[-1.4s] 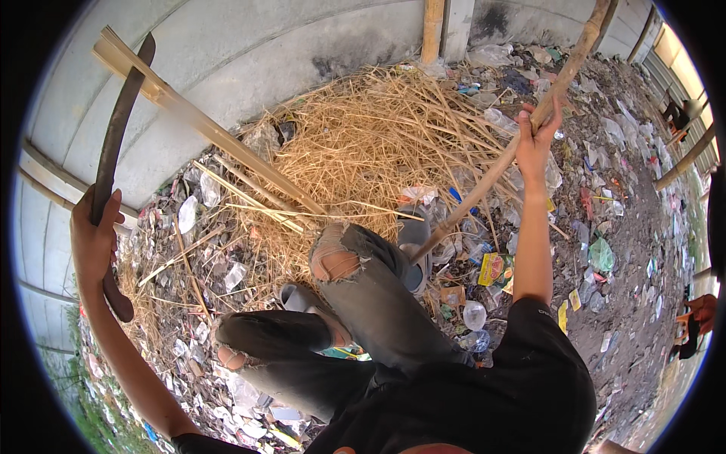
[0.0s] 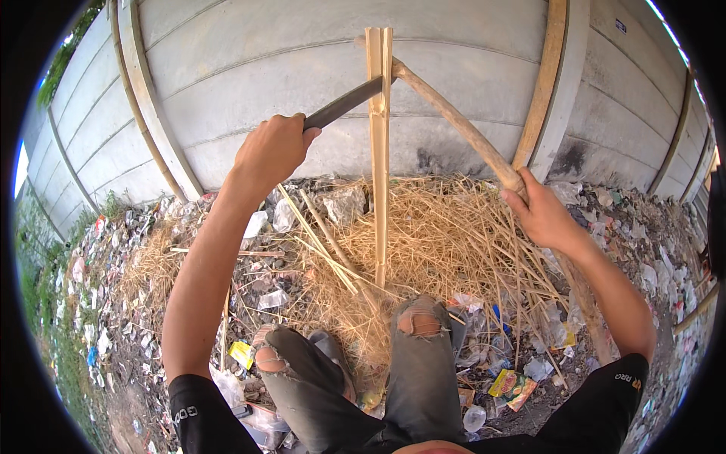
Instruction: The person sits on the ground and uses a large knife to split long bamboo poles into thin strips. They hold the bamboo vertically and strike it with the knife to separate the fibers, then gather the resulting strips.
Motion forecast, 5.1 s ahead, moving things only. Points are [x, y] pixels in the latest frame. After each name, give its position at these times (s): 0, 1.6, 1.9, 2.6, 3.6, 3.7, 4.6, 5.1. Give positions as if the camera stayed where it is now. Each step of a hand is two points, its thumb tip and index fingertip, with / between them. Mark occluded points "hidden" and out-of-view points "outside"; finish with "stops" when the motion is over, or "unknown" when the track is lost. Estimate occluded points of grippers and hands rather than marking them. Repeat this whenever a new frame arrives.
machete with dark blade: [323, 116] [292, 136] [296, 135] [307, 133] [265, 178] [257, 186] [501, 163] [402, 104]
split bamboo length: [380, 165] [355, 167] [351, 171] [359, 169] [326, 197] [307, 200] [406, 183] [338, 173]
long wooden stick: [513, 184] [633, 218] [635, 157] [519, 151] [619, 198] [590, 227] hidden hidden
left hand: [308, 130]/[289, 139] [282, 151]/[257, 179] [289, 145]/[271, 174] [303, 144]/[278, 164] [289, 193]/[265, 219] [277, 190]/[276, 217] [358, 306]/[354, 296] [371, 346]/[370, 331]
right hand: [560, 129]/[564, 122] [695, 187]/[681, 167] [690, 101]/[684, 94] [536, 143]/[536, 165] [605, 206]/[612, 208] [583, 231]/[598, 222] [519, 219]/[528, 190] [439, 132]/[440, 103]

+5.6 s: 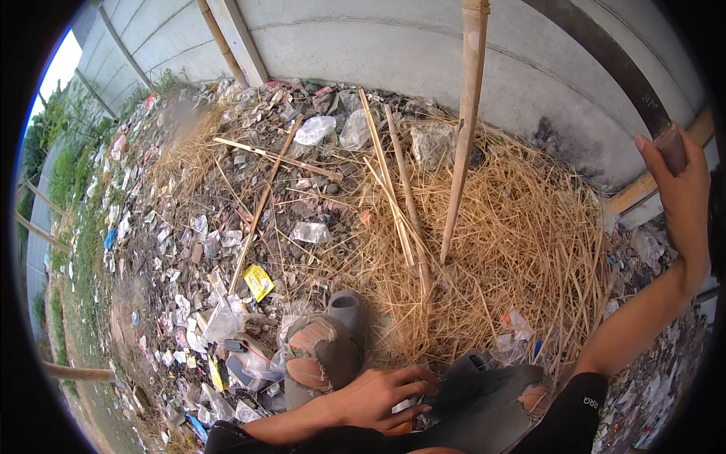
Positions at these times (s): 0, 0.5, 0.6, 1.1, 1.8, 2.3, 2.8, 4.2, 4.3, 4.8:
machete with dark blade: [630, 79] [503, 90] [523, 137] hidden [692, 143] [673, 247] hidden hidden hidden hidden
split bamboo length: [466, 131] [459, 50] [484, 84] hidden [655, 80] [640, 156] hidden hidden hidden hidden
left hand: [421, 409]/[432, 392] [439, 290]/[432, 288] [435, 282]/[432, 287] [247, 324]/[252, 329] outside outside outside unknown
right hand: [642, 139]/[663, 126] [551, 180]/[569, 191] [540, 239]/[566, 263] unknown

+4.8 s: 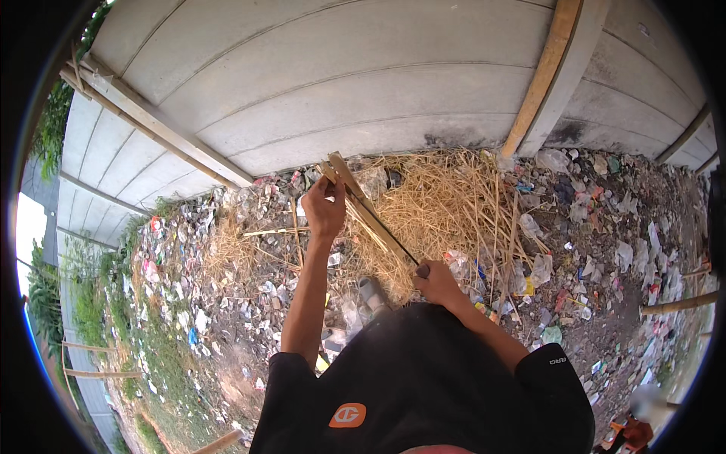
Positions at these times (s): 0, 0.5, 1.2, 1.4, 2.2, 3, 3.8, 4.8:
machete with dark blade: [391, 235] [390, 252] [403, 247] [397, 232] [379, 262] [350, 241] [405, 245] [692, 170]
split bamboo length: [363, 213] [370, 232] [358, 206] [343, 175] [351, 222] [308, 191] [386, 217] hidden
left hand: [339, 180]/[336, 178] [336, 204]/[333, 211] [380, 258]/[349, 238] [355, 229]/[342, 229] [354, 256]/[331, 241] [344, 210]/[342, 202] [389, 307]/[372, 306] [373, 289]/[359, 281]
right hand: [416, 277]/[420, 274] [424, 290]/[426, 289] [433, 294]/[441, 291] [416, 291]/[437, 299] [398, 310]/[411, 307] [384, 285]/[387, 277] [409, 271]/[415, 282] unknown

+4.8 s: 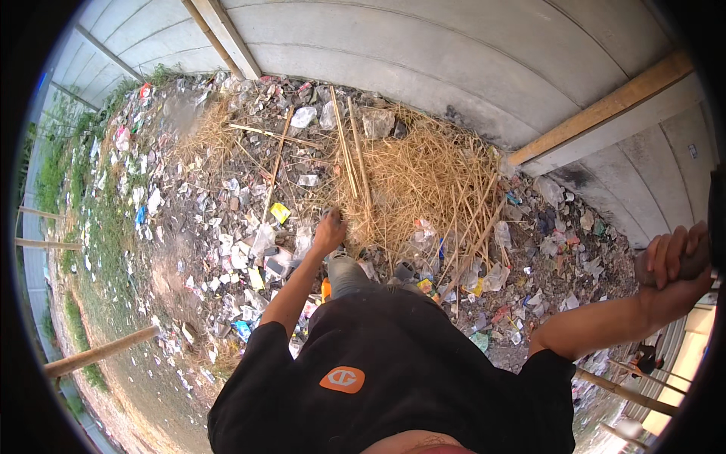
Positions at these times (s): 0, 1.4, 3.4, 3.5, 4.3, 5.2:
machete with dark blade: [694, 264] [643, 232] [442, 174] [439, 174] [403, 184] [422, 156]
split bamboo length: hidden hidden [430, 137] [426, 137] [394, 152] [406, 134]
left hand: [346, 223]/[335, 209] [266, 297]/[259, 293] [399, 126]/[383, 105] [409, 123]/[392, 100] [395, 94]/[390, 94] [258, 383]/[249, 383]

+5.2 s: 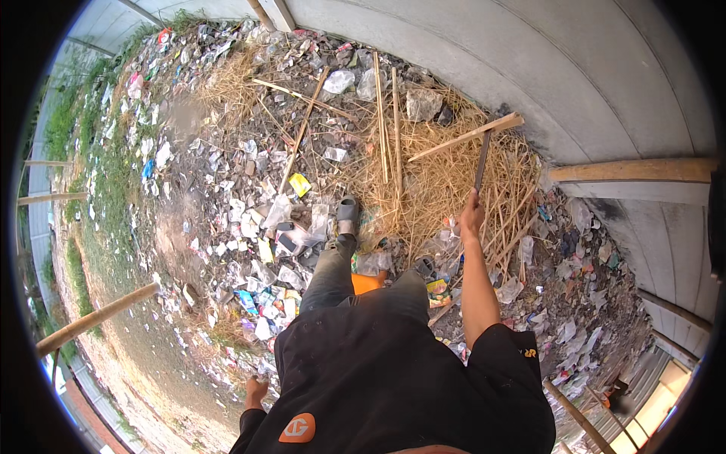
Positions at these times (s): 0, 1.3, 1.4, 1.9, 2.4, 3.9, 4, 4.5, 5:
machete with dark blade: [480, 170] [420, 155] [457, 150] [524, 196] [462, 245] [414, 220] [416, 220] [412, 220] [400, 226]
split bamboo length: [465, 138] [407, 123] [432, 121] [504, 132] [447, 199] [412, 184] [411, 185] [401, 190] [401, 199]
left hand: [266, 374]/[258, 372] [227, 316]/[221, 310] [239, 304]/[234, 298] [414, 142]/[402, 113] [451, 151]/[441, 139] [396, 168]/[389, 169] [394, 169]/[387, 169] [389, 175]/[385, 177] [377, 184]/[373, 185]
right hand: [476, 188]/[468, 209] [433, 177]/[440, 201] [463, 180]/[468, 206] [516, 254]/[517, 274] [460, 287]/[468, 292] [417, 240]/[419, 252] [420, 240]/[419, 257] [423, 244]/[413, 268] [406, 247]/[412, 258]

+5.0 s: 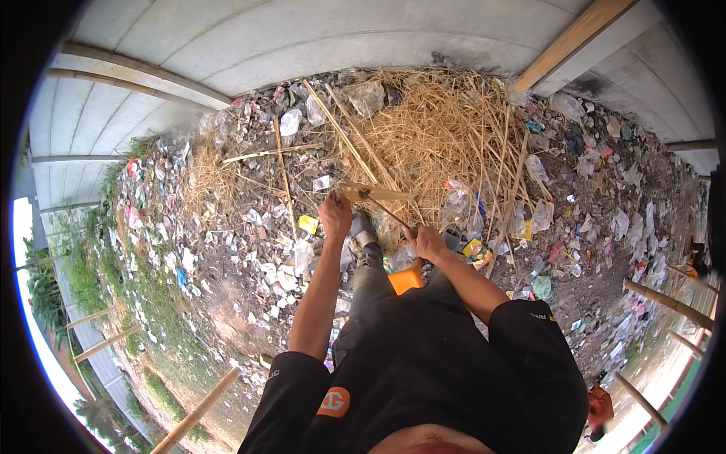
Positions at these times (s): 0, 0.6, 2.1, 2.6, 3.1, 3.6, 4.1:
machete with dark blade: [391, 216] [385, 218] [377, 203] [402, 201] [397, 192] [391, 192] [415, 196]
split bamboo length: [374, 193] [373, 194] [347, 188] [351, 176] [361, 156] [361, 169] [397, 215]
left hand: [341, 194]/[340, 195] [351, 184]/[341, 184] [283, 173]/[289, 170] [301, 144]/[302, 138] [292, 99]/[293, 91] [290, 112]/[283, 104] [360, 206]/[314, 189]
right hand: [404, 231]/[417, 237] [398, 241]/[410, 247] [383, 220]/[392, 233] [410, 213]/[419, 224] [401, 219]/[410, 214] [396, 208]/[402, 212] [424, 217]/[433, 225]

